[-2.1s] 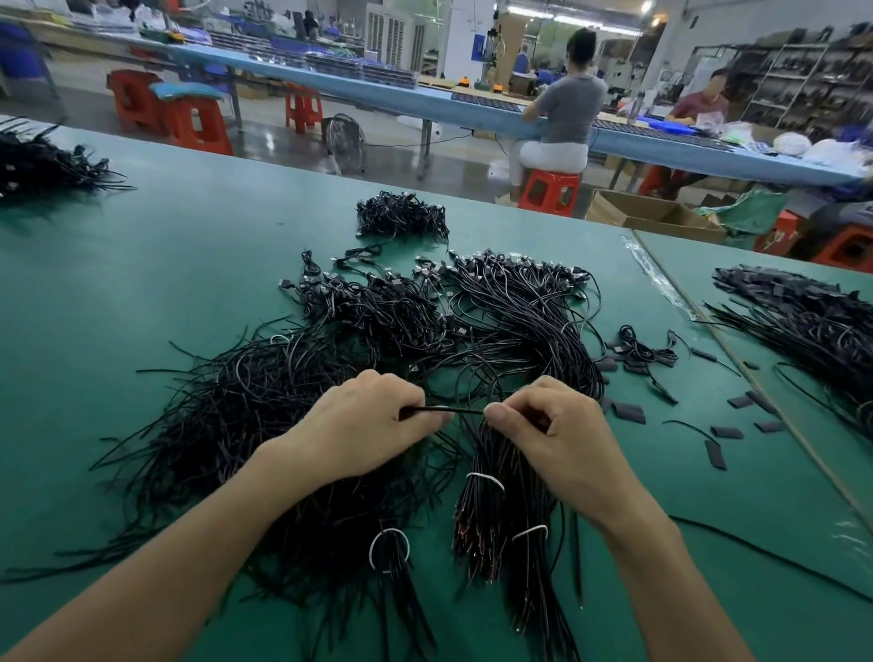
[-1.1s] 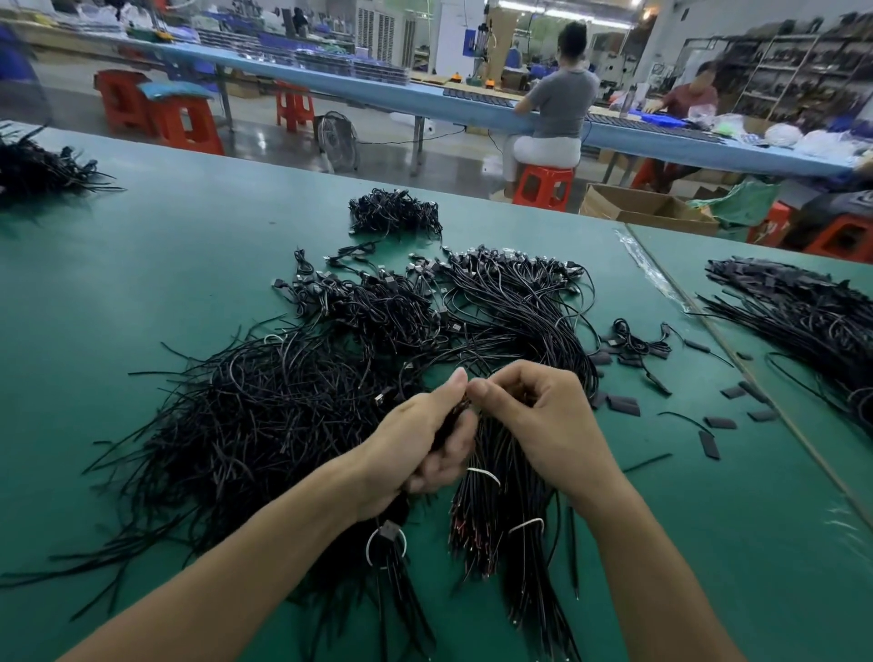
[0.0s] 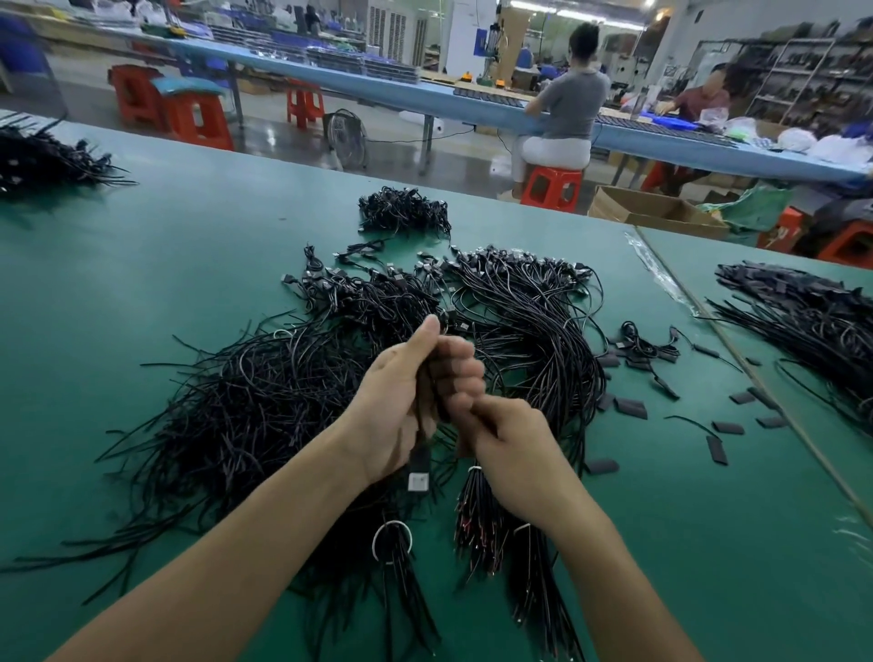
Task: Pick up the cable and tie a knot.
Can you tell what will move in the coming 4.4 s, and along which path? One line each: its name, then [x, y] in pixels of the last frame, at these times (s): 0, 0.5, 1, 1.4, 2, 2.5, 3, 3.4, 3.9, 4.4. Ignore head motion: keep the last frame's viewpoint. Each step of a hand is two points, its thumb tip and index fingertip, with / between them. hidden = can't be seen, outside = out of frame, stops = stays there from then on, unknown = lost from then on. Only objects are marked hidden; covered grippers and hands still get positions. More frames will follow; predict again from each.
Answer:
black USB cable: [428, 407] [445, 455] [435, 468] [447, 445] [394, 385] [374, 365] [420, 370] [455, 379] [428, 360] [413, 451]
black twist tie: hidden hidden hidden hidden hidden hidden [460, 372] [433, 341] [407, 363] hidden
left hand: [441, 317]/[477, 356] [485, 392]/[466, 459] [490, 408]/[436, 463] [468, 385]/[453, 445] [400, 340]/[396, 403] [359, 319]/[377, 384] [425, 325]/[432, 382] [459, 351]/[461, 365] [408, 307]/[469, 347] [444, 424]/[432, 439]
right hand: [450, 405]/[448, 441] [463, 436]/[465, 449] [463, 431]/[474, 433] [455, 408]/[471, 409] [434, 382]/[442, 383] [381, 473]/[383, 473] [490, 358]/[486, 362] [470, 340]/[459, 346] [446, 382]/[437, 388] [434, 419]/[431, 428]

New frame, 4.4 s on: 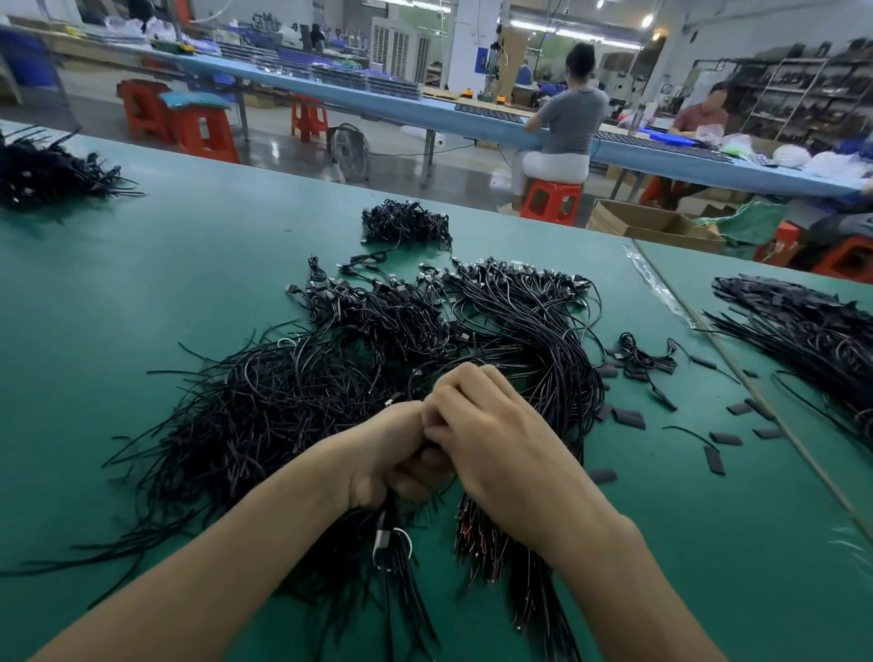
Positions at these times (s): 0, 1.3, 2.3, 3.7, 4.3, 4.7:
black USB cable: [416, 457] [434, 476] [453, 380] [470, 378] [489, 420] [470, 390]
left hand: [446, 431]/[435, 446] [483, 486]/[478, 464] [435, 385]/[467, 357] [457, 372]/[493, 405] [494, 416]/[497, 375] [490, 407]/[437, 397]
right hand: [437, 426]/[434, 435] [466, 433]/[454, 438] [468, 389]/[474, 391] [484, 381]/[513, 391] [478, 405]/[502, 408] [482, 396]/[512, 404]

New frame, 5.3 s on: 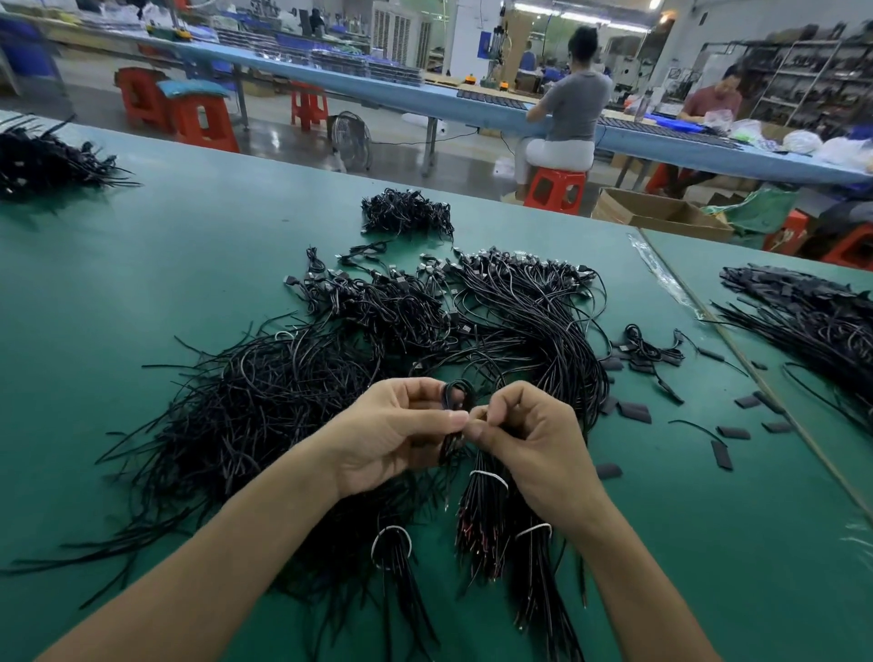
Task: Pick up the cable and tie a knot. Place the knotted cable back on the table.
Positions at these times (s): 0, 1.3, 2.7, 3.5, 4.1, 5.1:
black USB cable: hidden [482, 382] [480, 343] [493, 370] [467, 390] [453, 380]
left hand: [467, 424]/[464, 404] [473, 386]/[496, 360] [402, 309]/[369, 338] [506, 403]/[440, 462] [464, 369]/[470, 414] [470, 339]/[448, 406]
right hand: [463, 430]/[488, 424] [485, 387]/[484, 407] [598, 400]/[603, 409] [528, 335]/[515, 345] [479, 372]/[480, 407] [485, 350]/[475, 380]

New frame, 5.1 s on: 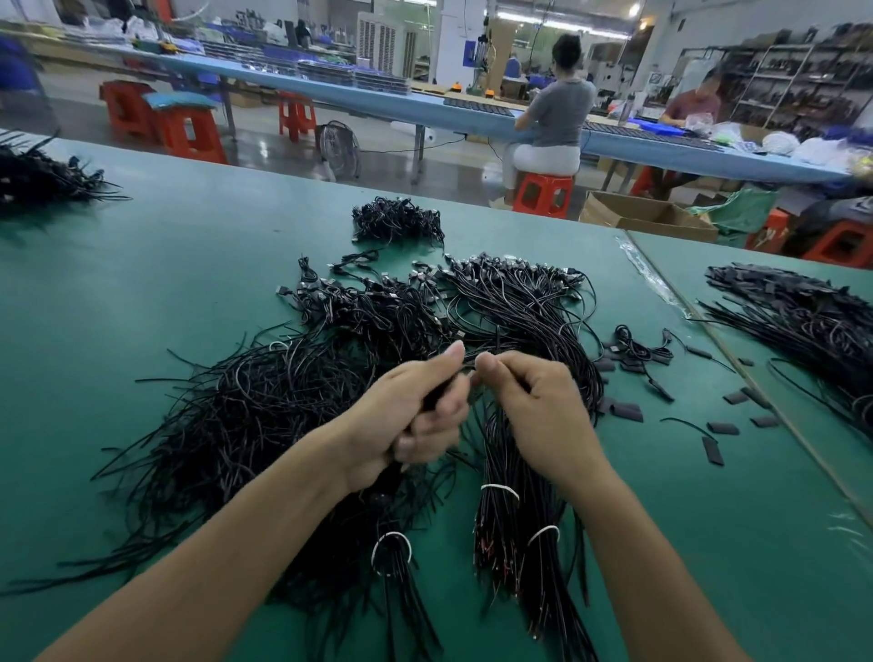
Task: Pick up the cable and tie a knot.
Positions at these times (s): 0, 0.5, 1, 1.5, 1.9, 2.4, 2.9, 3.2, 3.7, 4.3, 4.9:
black USB cable: [447, 385] [439, 403] [432, 452] [436, 438] [388, 386] [366, 364] [380, 367] [418, 397] [417, 381] [408, 467] [441, 478]
black twist tie: hidden hidden hidden hidden hidden hidden hidden [453, 376] [393, 377] hidden hidden
left hand: [463, 344]/[443, 411] [458, 368]/[460, 418] [472, 388]/[425, 440] [455, 380]/[483, 417] [389, 339]/[397, 400] [361, 319]/[364, 378] [372, 322]/[380, 384] [428, 362]/[427, 412] [403, 324]/[421, 397] [462, 386]/[420, 447] [474, 534]/[463, 522]
right hand: [478, 354]/[469, 384] [443, 410]/[451, 440] [467, 406]/[476, 411] [442, 392]/[454, 393] [418, 411]/[424, 389] [399, 489]/[395, 481] [409, 462]/[408, 464] [471, 378]/[469, 384] [428, 401]/[419, 397] [425, 426]/[428, 435] [431, 453]/[429, 435]

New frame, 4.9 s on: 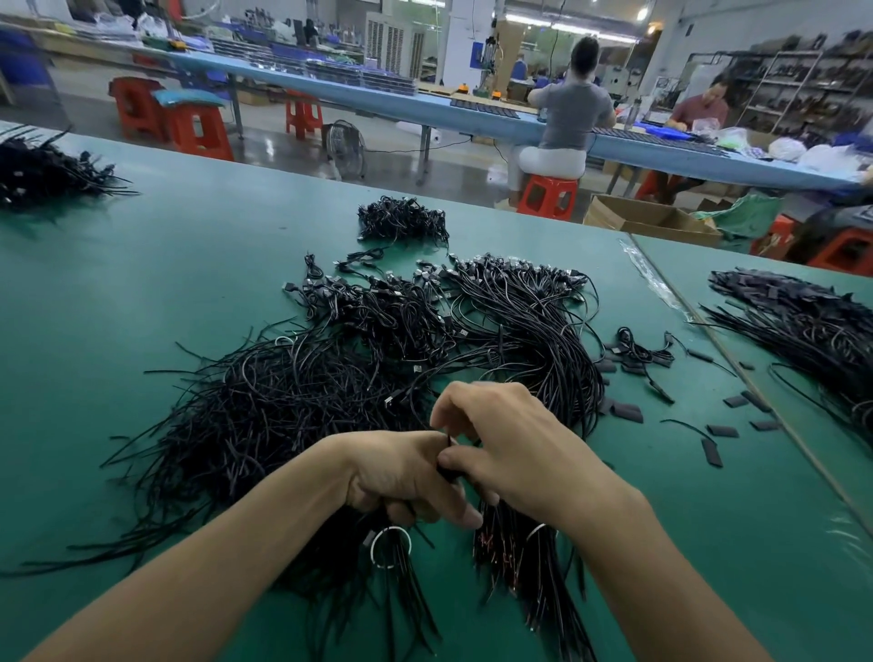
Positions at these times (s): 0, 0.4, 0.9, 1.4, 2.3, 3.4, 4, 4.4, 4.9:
black USB cable: [443, 471] [446, 468] [447, 459] [490, 377] [497, 385] [489, 394] [497, 365] [484, 443] [488, 386]
left hand: [474, 527]/[464, 514] [468, 525]/[447, 503] [477, 448]/[483, 438] [494, 386]/[469, 376] [496, 402]/[501, 417] [497, 415]/[472, 421] [502, 383]/[463, 386] [488, 409]/[493, 433] [482, 377]/[507, 409]
right hand: [433, 447]/[432, 429] [441, 452]/[428, 435] [468, 417]/[466, 400] [496, 374]/[511, 370] [496, 391]/[521, 393] [507, 389]/[504, 398] [507, 364]/[504, 394] [495, 399]/[483, 408] [499, 370]/[509, 388]

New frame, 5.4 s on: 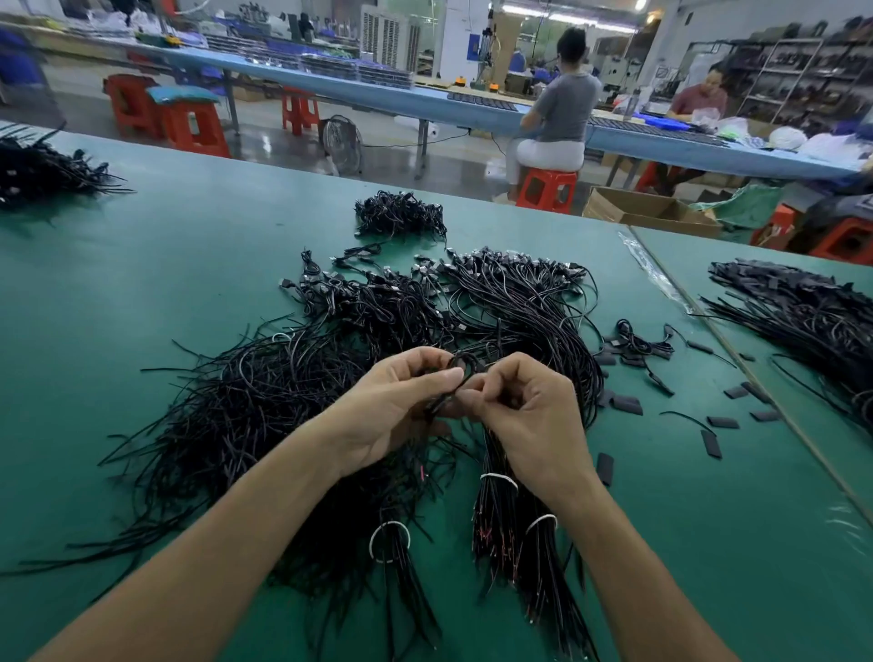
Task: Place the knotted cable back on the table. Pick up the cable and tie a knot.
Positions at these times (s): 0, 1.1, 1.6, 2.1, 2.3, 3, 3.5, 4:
black USB cable: hidden [447, 368] [458, 355] [444, 327] [437, 346] [440, 321] [445, 367] [449, 349]
left hand: [461, 378]/[462, 371] [420, 365]/[448, 338] [461, 326]/[440, 347] [401, 300]/[381, 336] [360, 302]/[373, 350] [316, 284]/[348, 349] [400, 290]/[372, 322] [443, 343]/[409, 356]
right hand: [460, 397]/[486, 400] [459, 391]/[463, 408] [474, 368]/[487, 404] [509, 332]/[509, 366] [511, 352]/[510, 386] [567, 329]/[551, 354] [557, 410]/[562, 430] [468, 347]/[462, 365]

